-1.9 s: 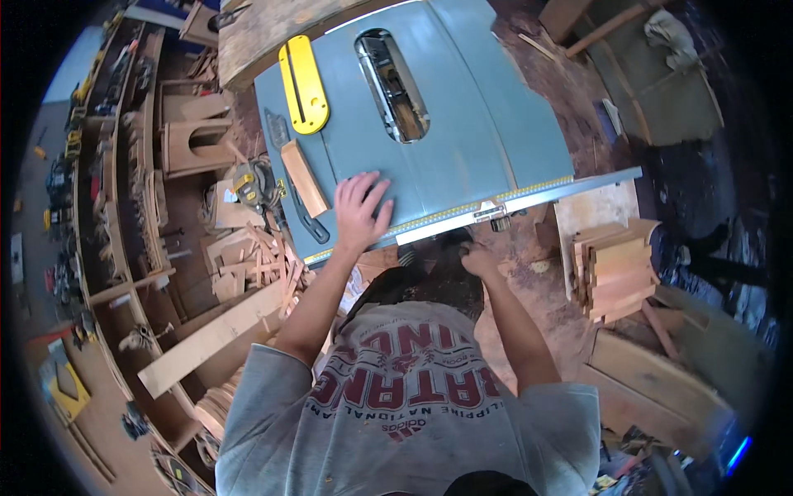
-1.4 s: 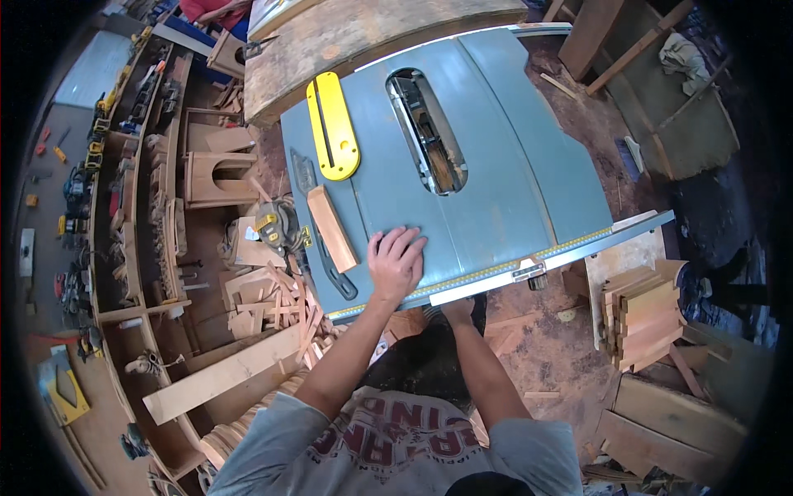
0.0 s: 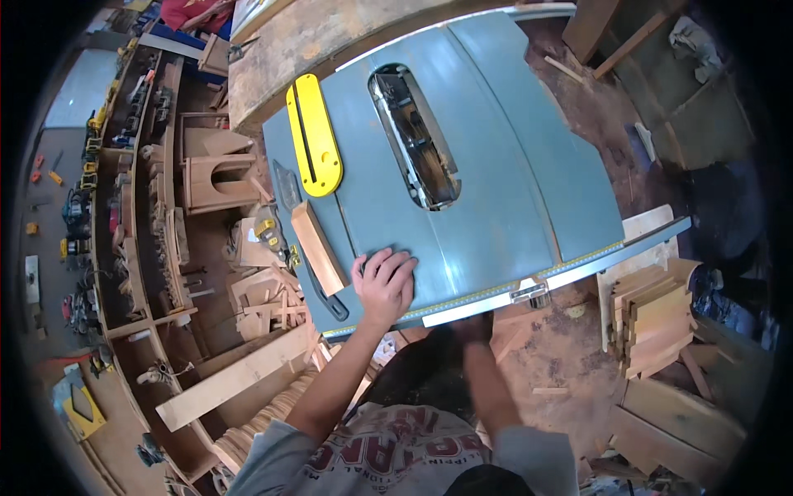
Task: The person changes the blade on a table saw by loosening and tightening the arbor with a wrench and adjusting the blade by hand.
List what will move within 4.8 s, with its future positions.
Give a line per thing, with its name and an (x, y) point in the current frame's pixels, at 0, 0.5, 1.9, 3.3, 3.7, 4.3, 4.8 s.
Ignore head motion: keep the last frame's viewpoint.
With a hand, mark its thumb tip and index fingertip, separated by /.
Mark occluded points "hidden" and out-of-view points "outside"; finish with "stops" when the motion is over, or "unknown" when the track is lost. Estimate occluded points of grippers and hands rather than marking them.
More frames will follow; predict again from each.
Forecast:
black plastic push stick: (301, 246) (301, 246) (301, 246) (301, 246) (295, 252) (293, 241) (522, 160)
left hand: (407, 276)/(414, 265) (404, 274)/(409, 265) (406, 275)/(412, 266) (397, 368)/(396, 358) (364, 373)/(367, 370) (363, 371)/(367, 370) (372, 292)/(340, 273)
right hand: (446, 311)/(453, 297) (455, 311)/(455, 293) (462, 307)/(457, 293) (483, 349)/(492, 341) (339, 318)/(331, 304) (334, 308)/(333, 273) (581, 252)/(572, 211)

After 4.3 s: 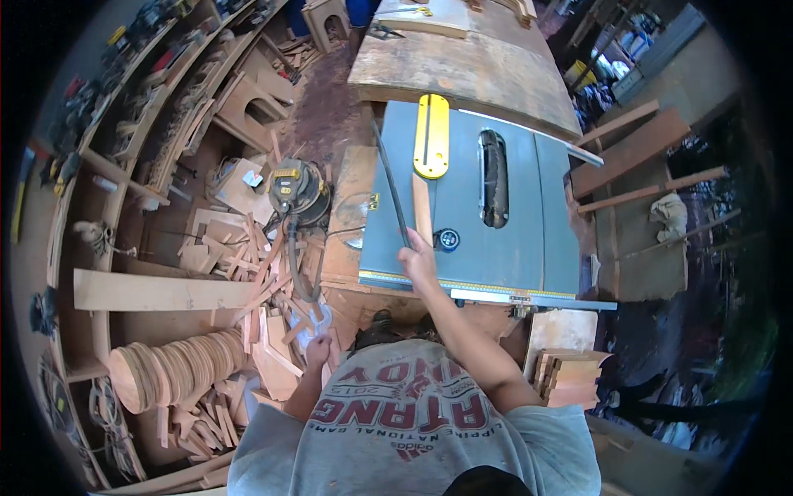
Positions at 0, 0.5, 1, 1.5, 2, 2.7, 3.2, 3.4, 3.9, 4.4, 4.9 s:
black plastic push stick: (393, 188) (552, 224) (546, 219) (536, 220) (508, 213) (497, 200) (535, 203) (577, 209) (561, 191) (550, 187) (549, 182)
round blue and black tape measure: (447, 239) (447, 239) (430, 239) (436, 234) stops
left hand: (328, 337)/(328, 339) (429, 255)/(417, 230) (435, 252)/(424, 216) (462, 294)/(456, 282) (449, 302)/(444, 294) (438, 307)/(433, 301) (434, 311)/(427, 303) (454, 300)/(449, 294) (506, 200)/(491, 201) (471, 195)/(479, 202) (480, 189)/(490, 201)
right hand: (401, 250)/(405, 228) (563, 282)/(562, 262) (568, 252)/(570, 242) (552, 229)/(553, 227) (508, 226)/(512, 223) (504, 199)/(502, 198) (553, 202)/(550, 202) (599, 216)/(595, 214) (552, 223)/(557, 211) (536, 220)/(543, 203) (535, 220)/(541, 205)

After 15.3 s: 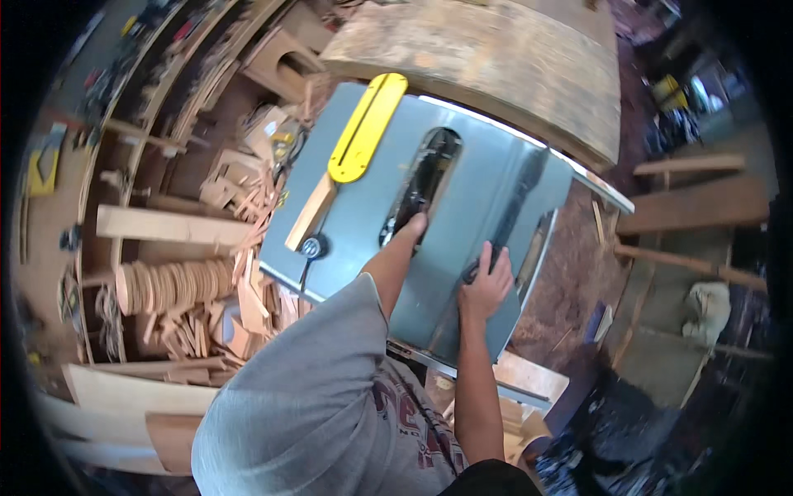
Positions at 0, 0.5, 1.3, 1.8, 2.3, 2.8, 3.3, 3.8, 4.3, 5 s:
left hand: (424, 212)/(429, 219) (372, 314)/(379, 297) (404, 248)/(408, 236) (423, 202)/(429, 213) (420, 198)/(434, 209) (418, 193)/(434, 208) (420, 194)/(436, 211) (416, 191)/(432, 208) (415, 190)/(430, 205) (422, 198)/(434, 211)
right hand: (471, 271)/(485, 242) (483, 290)/(490, 259) (461, 253)/(465, 240) (471, 258)/(490, 245) (467, 259)/(487, 246) stops

